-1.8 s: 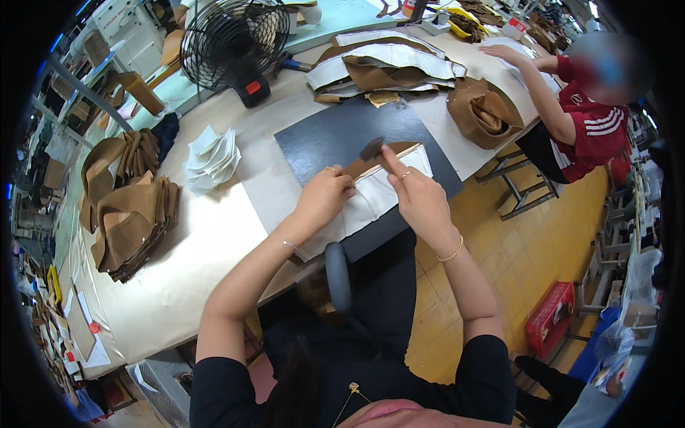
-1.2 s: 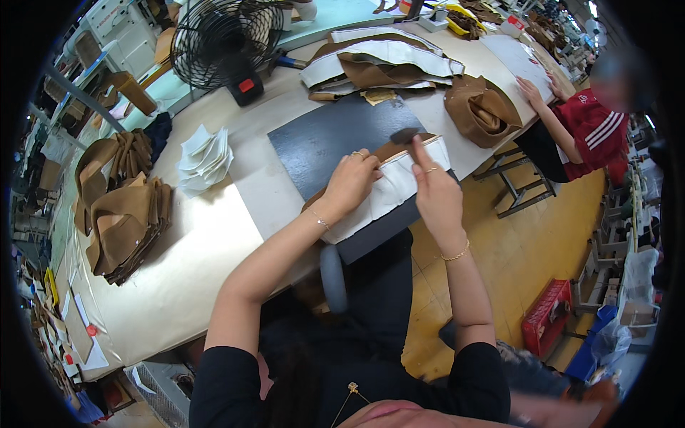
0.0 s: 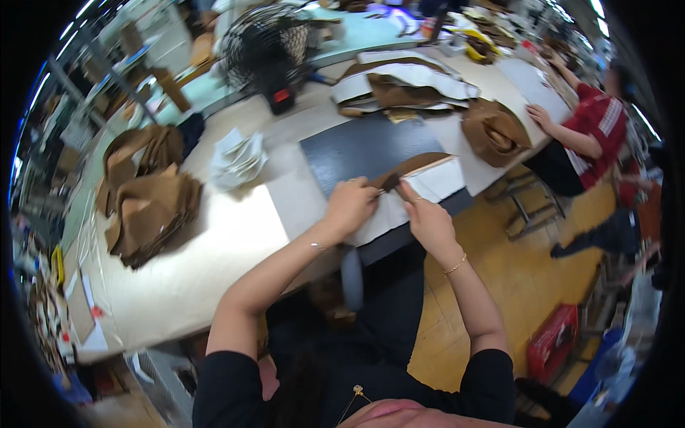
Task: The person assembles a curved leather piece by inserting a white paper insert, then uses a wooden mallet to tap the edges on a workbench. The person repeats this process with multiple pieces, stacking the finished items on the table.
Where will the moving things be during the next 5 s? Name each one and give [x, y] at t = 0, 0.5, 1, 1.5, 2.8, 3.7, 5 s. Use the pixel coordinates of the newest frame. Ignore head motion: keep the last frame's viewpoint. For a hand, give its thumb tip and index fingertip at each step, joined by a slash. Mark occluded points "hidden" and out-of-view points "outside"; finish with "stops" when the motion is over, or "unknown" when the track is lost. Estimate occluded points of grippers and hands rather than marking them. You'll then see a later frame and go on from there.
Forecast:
wooden-handled hammer: [400, 188] [389, 194] [405, 177] [400, 192] [379, 208] [375, 201] [390, 187]
curved brown leather piece with white lining: [394, 201] [406, 187] [413, 188] [403, 200] [403, 197] [403, 200] [399, 201]
left hand: [373, 203]/[373, 196] [355, 207]/[356, 201] [371, 197]/[371, 193] [375, 207]/[375, 201] [355, 220]/[358, 213] [350, 226]/[348, 223] [123, 322]/[114, 321]
right hand: [405, 207]/[398, 181] [394, 209]/[387, 180] [404, 201]/[401, 173] [407, 211]/[402, 184] [392, 220]/[383, 194] [387, 221]/[376, 191] [365, 195]/[357, 177]

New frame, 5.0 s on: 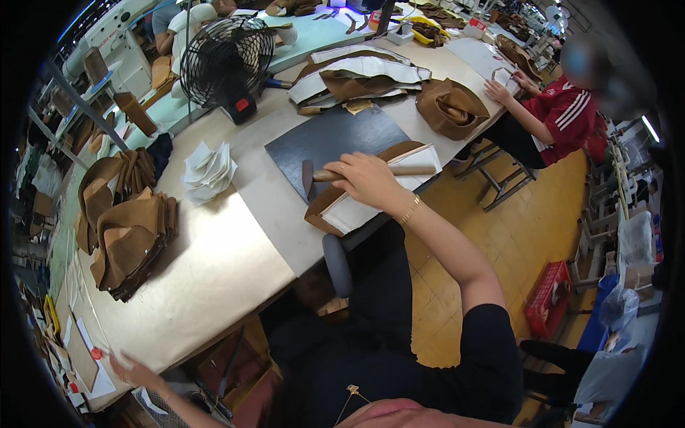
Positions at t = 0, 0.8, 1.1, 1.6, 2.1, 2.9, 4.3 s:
wooden-handled hammer: [359, 173] [331, 144] stops
curved brown leather piece with white lining: [364, 198] [364, 198] [364, 198] [364, 198] [364, 198] [364, 198] [364, 166]
white paper insert: hidden hidden hidden hidden [203, 279] [440, 230] [443, 213]
left hand: [121, 352]/[112, 352] [145, 378]/[139, 388] [144, 377]/[137, 386] [137, 375]/[130, 382] [177, 278]/[187, 258] [378, 193]/[393, 197] [390, 138]/[395, 138]
right hand: [335, 185]/[326, 169] [267, 281]/[258, 269] [273, 283]/[267, 274] [273, 281]/[267, 273] [280, 290]/[273, 249] [439, 226]/[439, 221] [436, 214]/[438, 202]

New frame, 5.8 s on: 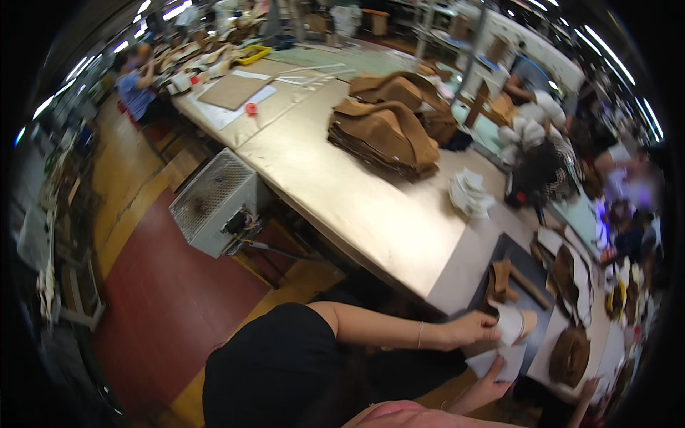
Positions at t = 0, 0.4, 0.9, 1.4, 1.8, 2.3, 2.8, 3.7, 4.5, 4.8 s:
curved brown leather piece with white lining: [510, 310] [504, 303] [506, 310] [500, 301] [499, 306] [499, 304] [499, 306] [502, 308] [504, 309] [504, 332]
white paper insert: [497, 363] [493, 345] [487, 345] [492, 344] [493, 352] [490, 345] [485, 344] [475, 334] [476, 333] [479, 362]
left hand: [500, 331]/[499, 333] [490, 312]/[484, 330] [489, 310]/[486, 329] [492, 337]/[481, 340] [494, 346]/[485, 347] [485, 341]/[480, 340] [490, 347]/[489, 342] [486, 336]/[489, 331] [484, 336]/[488, 325] [475, 366]/[484, 358]
right hand: [502, 354]/[510, 355] [500, 343]/[502, 348] [494, 341]/[497, 345] [496, 344]/[501, 346] [511, 353]/[505, 350] [505, 356]/[500, 357] [502, 353]/[496, 355] [495, 346]/[489, 343] [487, 338]/[491, 344] [527, 333]/[518, 335]

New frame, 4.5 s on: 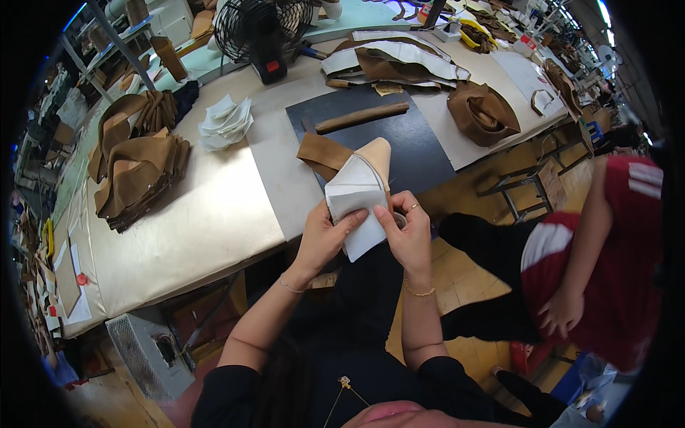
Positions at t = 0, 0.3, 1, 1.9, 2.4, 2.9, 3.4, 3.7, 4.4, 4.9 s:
wooden-handled hammer: [355, 118] [355, 118] [355, 118] [355, 118] [355, 118] [355, 118] [355, 118] [362, 118] [374, 173] [347, 222]
curved brown leather piece with white lining: [356, 169] [373, 196] [418, 228] [339, 191] [330, 217] [329, 219] [321, 219] [329, 217] stops
white paper insert: [358, 216] [388, 240] [413, 223] hidden hidden hidden hidden hidden hidden hidden
left hand: [365, 213]/[361, 196] [387, 249]/[391, 228] [392, 233]/[393, 222] [313, 183]/[327, 164] [304, 247]/[319, 213] [315, 260]/[314, 218] [348, 260]/[312, 223] [350, 259]/[314, 222] stops
right hand: [373, 209]/[386, 205] [393, 178]/[392, 182] [415, 199]/[426, 191] [391, 201]/[368, 185] [377, 242]/[349, 227] [364, 247]/[340, 228] [366, 213]/[345, 194] [332, 131]/[324, 118] [356, 191]/[348, 179] [348, 223]/[344, 207]

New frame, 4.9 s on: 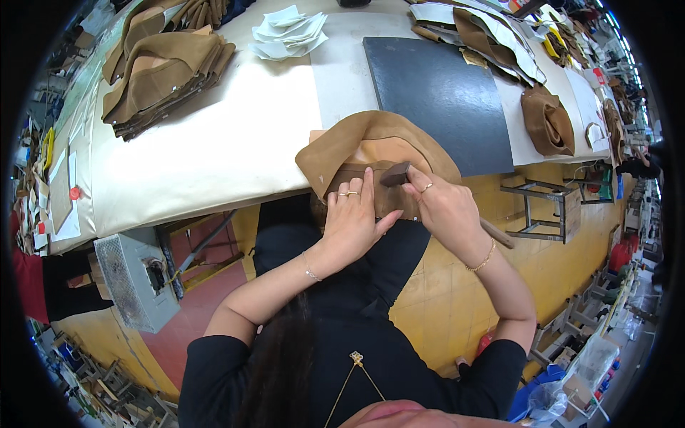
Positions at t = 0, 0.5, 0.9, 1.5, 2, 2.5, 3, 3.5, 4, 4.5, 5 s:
wooden-handled hammer: [409, 182] [461, 187] [436, 194] [443, 199] [437, 202] [411, 208] [425, 240] [414, 218] [423, 174] [416, 194] [466, 129]
left hand: [393, 215]/[365, 169] [399, 209]/[366, 167] [404, 206]/[371, 167] [404, 205]/[371, 167] [403, 205]/[370, 169] [399, 208]/[366, 168] [388, 217]/[361, 171] [389, 214]/[359, 170] [387, 214]/[359, 172] [392, 213]/[361, 170] [410, 208]/[379, 162]
right hand: [414, 185]/[413, 165] [432, 198]/[427, 173] [418, 203]/[408, 181] [414, 205]/[409, 181] [416, 208]/[407, 186] [419, 214]/[402, 189] [408, 235]/[400, 206] [410, 220]/[406, 193] [434, 172]/[424, 164] [427, 201]/[419, 184] [460, 129]/[461, 116]

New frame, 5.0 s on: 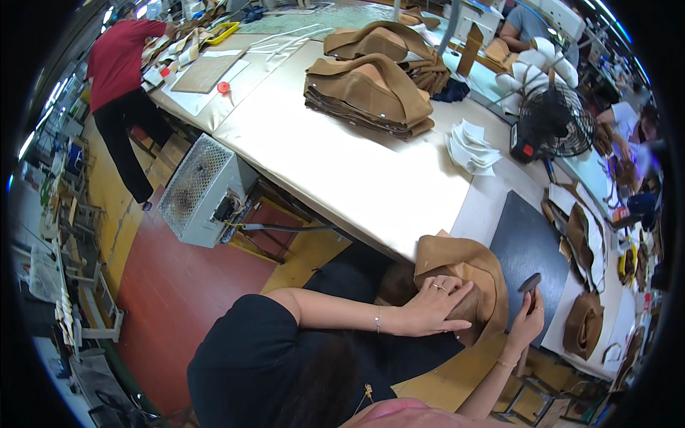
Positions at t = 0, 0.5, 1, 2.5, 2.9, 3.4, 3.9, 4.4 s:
curved brown leather piece with white lining: [467, 287] [464, 280] [458, 295] [460, 297] [468, 272] [442, 241] [373, 78] [364, 83]
left hand: [464, 326]/[468, 281] [465, 311]/[481, 284] [449, 319]/[461, 283] [422, 263]/[422, 266] [412, 199]/[418, 205] [374, 170]/[383, 177] [299, 46]/[291, 50] [456, 119]/[457, 113]
right hand: [527, 295]/[533, 286] [481, 315]/[492, 285] [464, 326]/[480, 301] [502, 341]/[496, 329] [534, 341]/[528, 326] [530, 294]/[518, 281] [444, 93]/[434, 96] [409, 194]/[409, 191]

